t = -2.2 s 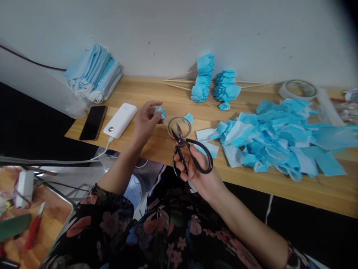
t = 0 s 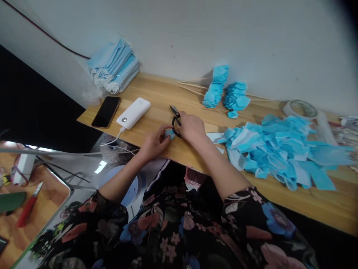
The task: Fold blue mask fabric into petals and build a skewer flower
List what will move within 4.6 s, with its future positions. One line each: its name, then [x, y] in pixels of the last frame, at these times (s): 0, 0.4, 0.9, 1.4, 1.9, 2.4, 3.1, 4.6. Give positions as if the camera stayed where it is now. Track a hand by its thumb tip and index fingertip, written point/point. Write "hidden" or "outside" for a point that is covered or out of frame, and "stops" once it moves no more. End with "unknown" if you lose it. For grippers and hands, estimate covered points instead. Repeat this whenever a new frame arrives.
black scissors: [176, 120] [197, 111] [210, 107] [211, 108] [208, 106] [201, 103] [206, 96] [233, 142]
thin white tape roll: [192, 125] [192, 125] [200, 118] [196, 114] [192, 112] [191, 109] [201, 107] [224, 100]
folded blue fabric petal: [169, 133] [179, 134] [189, 132] [187, 136] [183, 135] [182, 135] [193, 136] [197, 133]
left hand: [169, 137]/[173, 129] [180, 137]/[180, 128] [195, 133]/[194, 131] [189, 129]/[189, 136] [187, 126]/[188, 126] [181, 121]/[182, 124] [202, 121]/[205, 111] [217, 114]/[215, 116]
right hand: [180, 124]/[180, 116] [192, 118]/[192, 97] [196, 115]/[204, 88] [197, 115]/[205, 89] [192, 113]/[200, 88] [184, 112]/[191, 90] [191, 100]/[197, 82] [225, 146]/[213, 131]

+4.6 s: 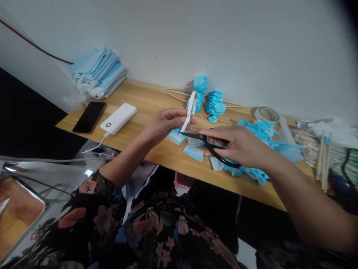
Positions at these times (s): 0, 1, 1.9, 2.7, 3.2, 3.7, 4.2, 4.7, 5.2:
black scissors: [210, 143] [192, 134] [208, 125] [236, 158] [223, 149] [225, 142] [293, 141] [298, 167] [303, 168]
thin white tape roll: [192, 107] [173, 103] [158, 106] [206, 139] [210, 142] [210, 141] stops
folded blue fabric petal: [177, 137] [164, 130] [190, 102] [227, 117] [203, 128] [202, 131] [199, 129] [212, 110] [205, 113]
left hand: [192, 119]/[193, 120] [172, 113]/[173, 113] [160, 117]/[161, 117] [212, 122]/[211, 126] [197, 106]/[214, 126] [204, 130]/[203, 132] [205, 131]/[196, 137] [210, 117]/[206, 119] [207, 122]/[202, 118]
right hand: [202, 147]/[193, 134] [187, 138]/[182, 129] [205, 116]/[206, 117] [234, 154]/[231, 147] [221, 151]/[215, 130] [229, 147]/[221, 132] [277, 145]/[292, 122] [304, 165]/[309, 166] [205, 115]/[204, 115]

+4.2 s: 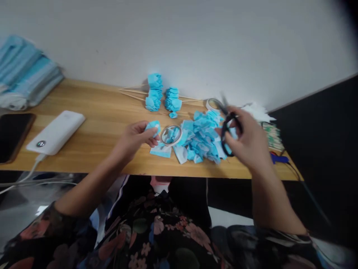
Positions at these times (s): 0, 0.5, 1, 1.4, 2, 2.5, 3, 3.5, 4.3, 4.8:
black scissors: [228, 126] [239, 142] stops
folded blue fabric petal: [153, 129] [164, 108] [161, 113] [152, 108] [129, 124] stops
folded blue fabric petal: [142, 128] [142, 128] [142, 128] [142, 128] [141, 129] [148, 126] [156, 123] [165, 118] [171, 121] [171, 120]
left hand: [162, 130]/[157, 137] [167, 115]/[164, 116] [166, 119]/[162, 116] [150, 110]/[147, 113] [130, 126]/[132, 121] [146, 126]/[147, 129] [144, 130]/[144, 133] [169, 114]/[164, 119] [169, 124]/[163, 129] [168, 121]/[165, 124]
right hand: [220, 130]/[227, 110] [242, 141]/[246, 140] [162, 113]/[163, 113] [164, 107]/[163, 114] [149, 128]/[148, 131] [161, 122]/[156, 123] [169, 121]/[163, 121] [170, 120]/[166, 106] [174, 116]/[170, 108] [180, 112]/[174, 107]

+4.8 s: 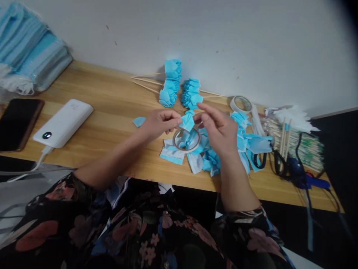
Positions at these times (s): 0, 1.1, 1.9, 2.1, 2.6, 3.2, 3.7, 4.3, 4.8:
thin white tape roll: [187, 140] [189, 119] [192, 122] [193, 122] [195, 122] [195, 120] [192, 123] [189, 124] [191, 127]
folded blue fabric petal: [187, 122] [179, 103] [184, 114] [184, 114] [183, 114] [184, 112] [179, 115] [176, 111] [179, 115]
left hand: [184, 123]/[179, 126] [175, 105]/[170, 110] [177, 117]/[175, 121] [179, 118]/[177, 122] [182, 120]/[175, 123] [183, 119]/[180, 119] [182, 122]/[176, 126] [178, 119]/[171, 123] [181, 121]/[175, 124]
right hand: [201, 114]/[194, 106] [196, 123]/[195, 126] [186, 120]/[189, 125] [187, 120]/[189, 125] [189, 121]/[188, 124] [191, 119]/[187, 117] [187, 122]/[182, 120] [227, 129]/[216, 117] [257, 154]/[266, 152]

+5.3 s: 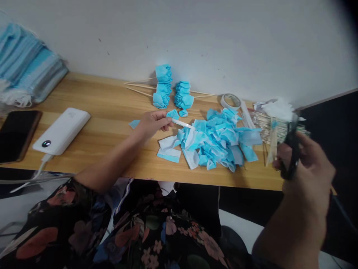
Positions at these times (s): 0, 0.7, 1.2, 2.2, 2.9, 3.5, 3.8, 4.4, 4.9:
black scissors: [291, 147] [188, 151] [186, 151] [183, 148] [187, 149] [184, 147] [182, 144] [184, 145] [208, 155]
folded blue fabric petal: [173, 115] [173, 116] [171, 115] [169, 115] [171, 114] [169, 112] [170, 112] [171, 113] [167, 109]
left hand: [173, 120]/[171, 124] [174, 120]/[166, 125] [172, 121]/[166, 124] [171, 120]/[169, 123] [175, 120]/[173, 120] [173, 116]/[169, 120] [175, 117]/[173, 119] [176, 118]/[174, 118] [174, 113]/[167, 116]
right hand: [271, 145]/[286, 133] [189, 145]/[179, 144] [181, 150]/[179, 140] [182, 154]/[180, 139] [184, 152]/[183, 137] [184, 153]/[181, 137] [183, 151]/[180, 135] [186, 151]/[182, 135] [217, 159]/[194, 140]

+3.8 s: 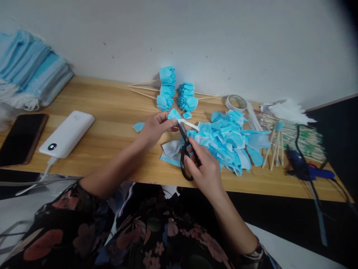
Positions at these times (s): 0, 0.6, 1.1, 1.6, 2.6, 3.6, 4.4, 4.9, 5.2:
black scissors: [187, 148] [189, 148] [215, 160] [204, 158] [222, 193] [178, 163] stops
thin white tape roll: [189, 125] [190, 126] [188, 125] [186, 119] [187, 108] [191, 130] [191, 116] [191, 124] [190, 125]
folded blue fabric petal: [174, 115] [175, 116] [171, 112] [171, 110] [170, 108] [177, 115] [176, 120] [177, 122] [177, 124]
left hand: [179, 120]/[177, 122] [180, 121]/[179, 121] [178, 116]/[171, 119] [177, 115]/[173, 118] [173, 112]/[169, 117] [182, 123]/[179, 123] [180, 126]/[175, 128] [177, 128]/[173, 133] [176, 129]/[177, 133]
right hand: [188, 155]/[185, 138] [190, 155]/[187, 138] [225, 165]/[200, 144] [201, 159]/[189, 143] [234, 221]/[191, 168] [195, 141]/[186, 129] [195, 113]/[197, 116] [185, 124]/[194, 124] [183, 125]/[193, 126]

